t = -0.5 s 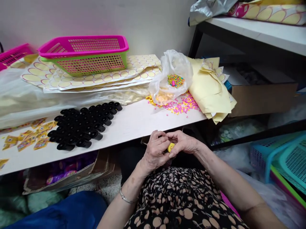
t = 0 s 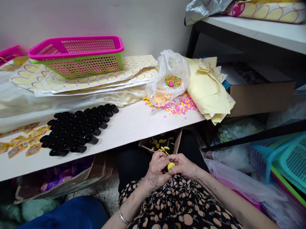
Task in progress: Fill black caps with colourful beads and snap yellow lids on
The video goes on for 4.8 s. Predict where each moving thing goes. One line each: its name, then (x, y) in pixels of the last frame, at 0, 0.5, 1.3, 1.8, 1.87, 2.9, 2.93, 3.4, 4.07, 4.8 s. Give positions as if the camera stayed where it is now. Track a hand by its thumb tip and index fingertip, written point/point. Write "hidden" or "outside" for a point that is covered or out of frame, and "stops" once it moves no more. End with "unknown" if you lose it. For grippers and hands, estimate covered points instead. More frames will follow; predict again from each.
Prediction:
black cap with yellow lid: (170, 167) (167, 152) hidden hidden hidden hidden hidden hidden hidden hidden
black cap: hidden hidden hidden hidden hidden hidden hidden (96, 131) (93, 138) (110, 134)
black cap: hidden hidden hidden hidden hidden hidden hidden (97, 124) (96, 123) (116, 120)
black cap: hidden hidden hidden hidden hidden hidden hidden (120, 119) (134, 122) (134, 122)
black cap: hidden hidden hidden hidden hidden hidden hidden (123, 115) (132, 114) (133, 110)
left hand: (174, 169)/(176, 165) (151, 159)/(158, 153) (96, 141)/(91, 138) (102, 136)/(96, 131) (102, 135)/(96, 131) (102, 124)/(103, 123) (102, 124)/(104, 123) (116, 122)/(118, 122) (108, 133)/(106, 125) (115, 136)/(111, 130)
right hand: (169, 172)/(164, 163) (165, 153)/(169, 150) (159, 125)/(157, 123) (126, 112)/(122, 105) (125, 113)/(122, 104) (109, 118)/(105, 115) (109, 117)/(105, 115) (125, 115)/(123, 115) (139, 112)/(131, 109) (118, 121)/(118, 122)

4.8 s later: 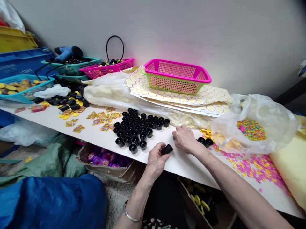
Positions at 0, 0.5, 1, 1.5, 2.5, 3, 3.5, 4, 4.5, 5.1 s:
black cap: (166, 149) (174, 153) (174, 153) (174, 153) (176, 152) (173, 146) (181, 141) (181, 141) (176, 142) (178, 145)
black cap: (175, 137) (175, 136) (175, 136) (175, 136) (175, 136) (178, 135) (184, 135) stops
left hand: (169, 153)/(167, 145) (174, 157)/(172, 145) (157, 139)/(160, 139) (158, 140)/(160, 143) (174, 149)/(179, 150) (176, 150)/(175, 144) (174, 148)/(178, 141) (191, 152)/(192, 146) (179, 146)/(174, 135) (184, 147)/(179, 141)
right hand: (177, 139)/(174, 139) (171, 127)/(171, 127) (168, 126)/(170, 124) unknown

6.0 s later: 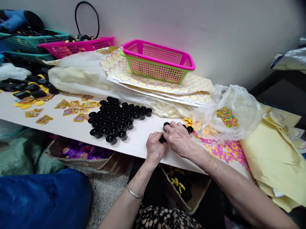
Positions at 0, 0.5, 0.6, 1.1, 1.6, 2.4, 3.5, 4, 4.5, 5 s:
small pink scoop: (224, 115) (222, 116) (222, 116) (223, 117) (223, 114) hidden (222, 113) (212, 102) (219, 114) (202, 108)
left hand: (164, 140)/(166, 137) (165, 140)/(165, 134) (164, 138)/(165, 134) (165, 138)/(165, 133) stops
right hand: (167, 137)/(166, 139) (223, 118)/(219, 116) (220, 119)/(216, 118) (221, 119)/(218, 119) (220, 116)/(221, 113) (180, 135)/(177, 136) (218, 114)/(219, 113) (211, 106)/(213, 101) (215, 115)/(216, 115) (199, 112)/(201, 106)

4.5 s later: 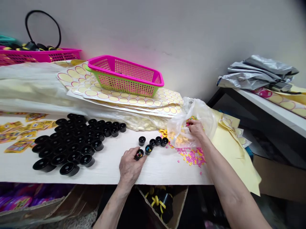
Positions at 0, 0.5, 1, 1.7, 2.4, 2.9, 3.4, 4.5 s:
small pink scoop: (188, 124) (170, 123) (144, 139) (195, 124) (193, 122) (160, 137) hidden (189, 124)
right hand: (186, 125)/(186, 125) (169, 127)/(169, 121) (149, 140)/(147, 143) (194, 125)/(192, 125) (190, 124)/(192, 122) (159, 141)/(159, 137) (157, 143)/(156, 147) (188, 119)/(188, 121)

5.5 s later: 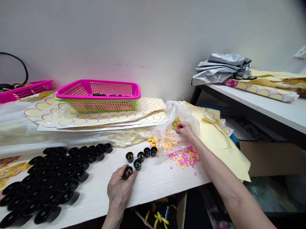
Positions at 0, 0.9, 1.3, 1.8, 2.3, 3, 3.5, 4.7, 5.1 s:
small pink scoop: (180, 127) (153, 147) (149, 147) (177, 123) (175, 127) (177, 127) (150, 142) (153, 146) (172, 132)
right hand: (178, 130)/(178, 129) (152, 150)/(151, 153) (153, 150)/(152, 154) (175, 126)/(172, 123) (175, 130)/(172, 128) (175, 129)/(177, 126) (149, 147)/(147, 146) (159, 151)/(158, 152) (169, 134)/(167, 131)

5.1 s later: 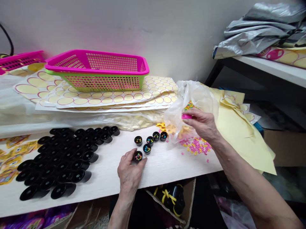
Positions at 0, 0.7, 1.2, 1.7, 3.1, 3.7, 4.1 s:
black cap: (138, 156) (139, 158) (140, 159) (140, 158) (173, 161) stops
small pink scoop: (186, 116) (189, 112) (194, 108) (191, 112) stops
left hand: (144, 156)/(137, 149) (143, 158)/(138, 152) (144, 158)/(139, 153) (143, 158)/(140, 153) (180, 168)/(175, 159) (176, 166)/(176, 163) (177, 165)/(176, 162)
right hand: (185, 119)/(182, 115) (187, 116)/(185, 116) (187, 112)/(185, 114) (165, 135)/(167, 139) (187, 154)/(185, 157) (178, 162)/(176, 167) (177, 162)/(175, 166)

